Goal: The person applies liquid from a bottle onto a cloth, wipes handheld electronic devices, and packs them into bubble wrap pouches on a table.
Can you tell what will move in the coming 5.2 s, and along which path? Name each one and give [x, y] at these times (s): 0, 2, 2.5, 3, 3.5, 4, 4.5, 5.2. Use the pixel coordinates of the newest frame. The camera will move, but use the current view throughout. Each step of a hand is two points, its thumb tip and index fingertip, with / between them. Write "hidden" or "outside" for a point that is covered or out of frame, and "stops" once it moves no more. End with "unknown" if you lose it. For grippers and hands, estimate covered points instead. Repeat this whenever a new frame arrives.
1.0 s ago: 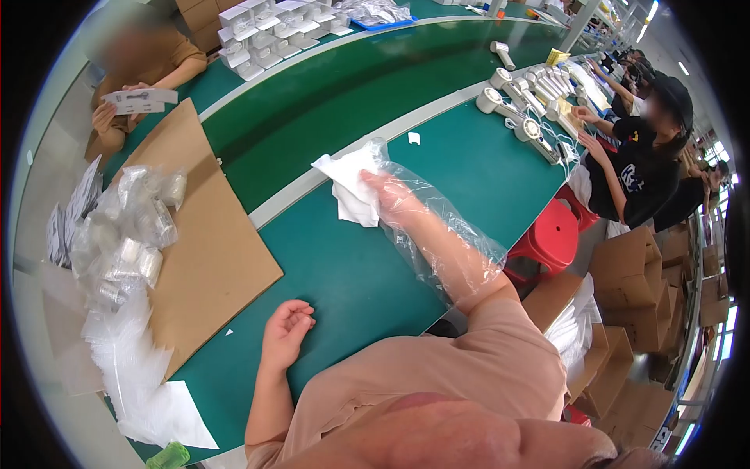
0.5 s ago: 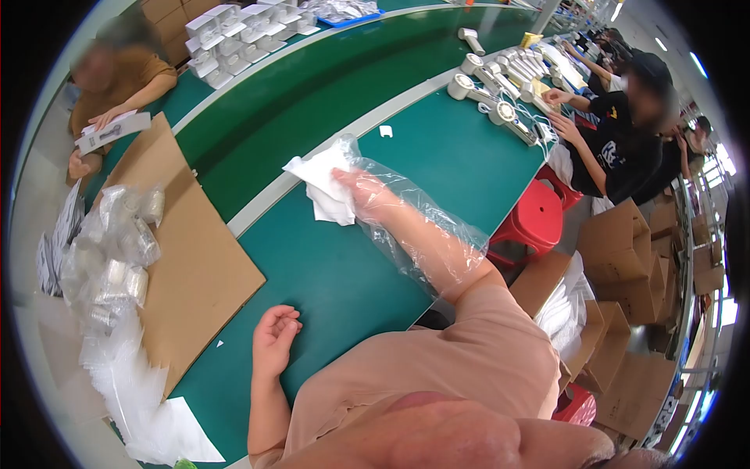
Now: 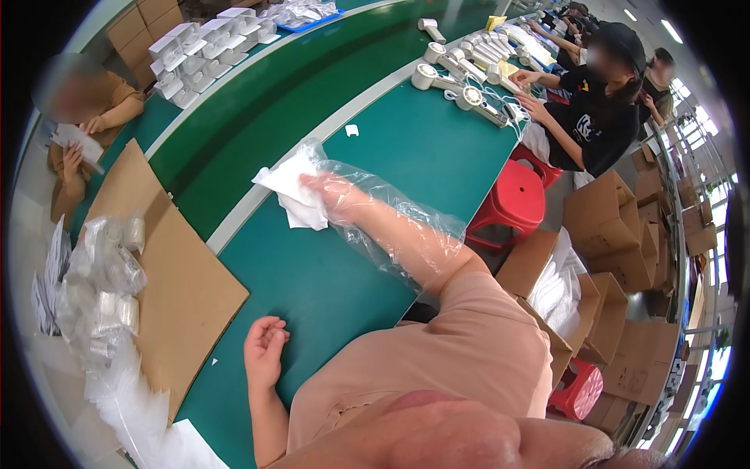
left hand: [281, 332]/[278, 320] [282, 331]/[278, 320] [282, 331]/[279, 319] [281, 331]/[278, 319] [279, 332]/[277, 319] [271, 329]/[272, 319] [217, 361]/[227, 342] outside

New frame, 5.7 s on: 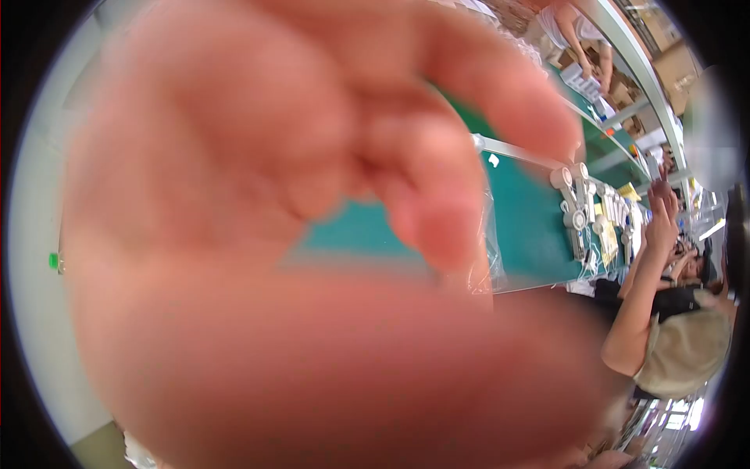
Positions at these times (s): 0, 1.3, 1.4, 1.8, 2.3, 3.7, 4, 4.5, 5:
left hand: [337, 168]/[383, 60] [337, 158]/[342, 154] [331, 173]/[334, 170] [333, 189]/[334, 183] [334, 191]/[334, 185] unknown

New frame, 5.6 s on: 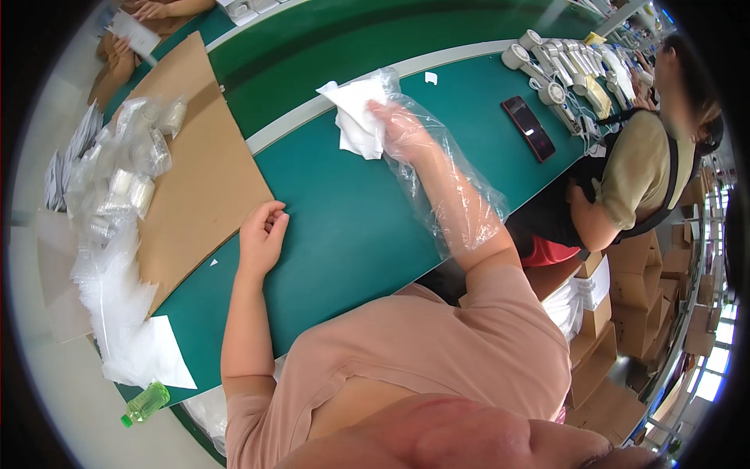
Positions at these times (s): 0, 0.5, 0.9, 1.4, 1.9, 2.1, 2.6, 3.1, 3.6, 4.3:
green plastic bottle: [146, 403] [146, 403] [146, 403] [146, 403] [146, 403] [146, 403] [146, 403] [146, 403] [146, 403] [133, 389]
left hand: [285, 217]/[282, 209] [284, 217]/[283, 208] [284, 218]/[282, 210] [285, 218]/[282, 210] [285, 218]/[282, 209] [285, 218]/[282, 209] [285, 218]/[282, 209] [283, 219]/[279, 211] [114, 346]/[108, 366] [121, 386]/[115, 393]
right hand: [372, 100]/[360, 107] [370, 102]/[359, 107] [368, 102]/[357, 102] [370, 103]/[358, 104] [370, 102]/[357, 104] [369, 102]/[356, 103] [370, 103]/[357, 104] [367, 101]/[356, 102] [363, 102]/[358, 101] [386, 90]/[371, 91]

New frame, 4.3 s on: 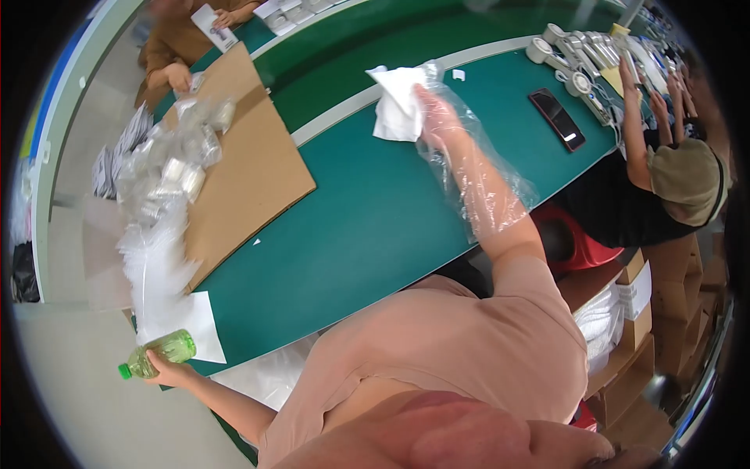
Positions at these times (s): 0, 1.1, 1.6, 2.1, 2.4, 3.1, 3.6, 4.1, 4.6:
white wiping cloth: [398, 102] [363, 123] [361, 121] [358, 125] [360, 121] [358, 125] [455, 86] [421, 92] [417, 92]
green plastic bottle: [161, 353] [399, 196] [396, 196] [397, 197] [396, 198] [399, 198] [409, 198] [229, 287] [186, 331]
left hand: [149, 347]/[142, 355] [382, 160]/[415, 164] [378, 162]/[414, 162] [377, 162]/[414, 161] [377, 163]/[414, 163] [378, 163]/[414, 163] [392, 172]/[420, 174] [221, 277]/[195, 276] [179, 313]/[171, 343]
right hand: [415, 85]/[403, 88] [376, 109]/[364, 119] [375, 110]/[364, 120] [372, 114]/[364, 125] [374, 113]/[367, 124] [371, 114]/[364, 124] [475, 76]/[462, 70] [436, 78]/[422, 80] [433, 78]/[421, 82]

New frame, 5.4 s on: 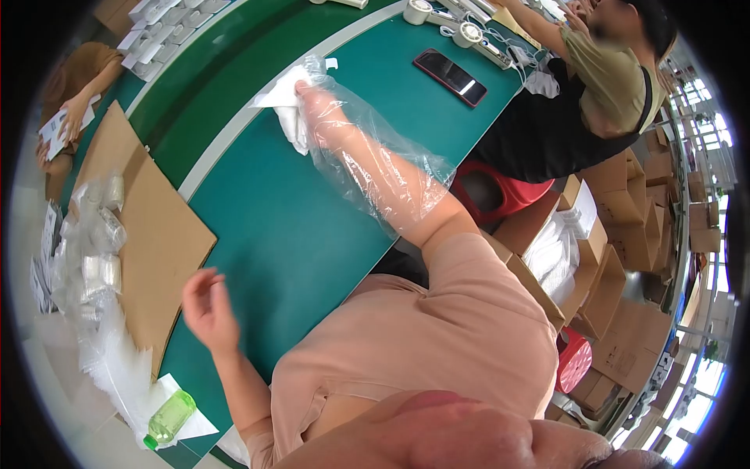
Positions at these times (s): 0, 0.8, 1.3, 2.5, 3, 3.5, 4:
left hand: [215, 286]/[207, 276] [266, 261]/[262, 247] stops

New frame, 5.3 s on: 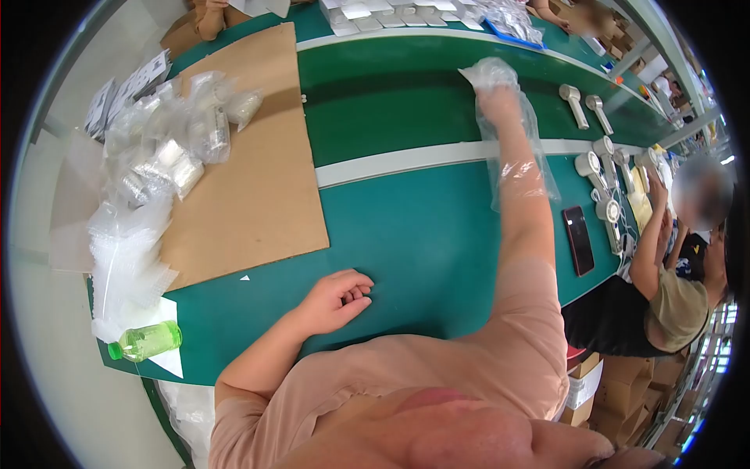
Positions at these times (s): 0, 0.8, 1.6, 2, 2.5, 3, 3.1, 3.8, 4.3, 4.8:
white wiping cloth: [485, 75] [327, 179] [331, 224] [361, 222] [364, 214] [364, 216] [363, 215] [348, 221] [360, 215] [333, 239]
white handheld fan: hidden [354, 233] [310, 341] [363, 310] [327, 235] [342, 219] [342, 216] [311, 245] [313, 237] [287, 287]
left hand: [365, 300]/[369, 288] [358, 280]/[363, 274] [344, 272]/[348, 277] [361, 300]/[351, 293] [350, 275]/[343, 275] [182, 285]/[180, 292] [162, 287]/[165, 291] [283, 222]/[284, 224] [294, 219]/[291, 216] [279, 208]/[279, 211]
right hand: [477, 93]/[492, 87] [395, 175]/[356, 176] [352, 245]/[360, 199] [398, 196]/[377, 201] [362, 213]/[349, 206] [358, 214]/[355, 206] [360, 213]/[355, 206] [356, 228]/[357, 224] [370, 213]/[363, 215] [342, 244]/[344, 242]

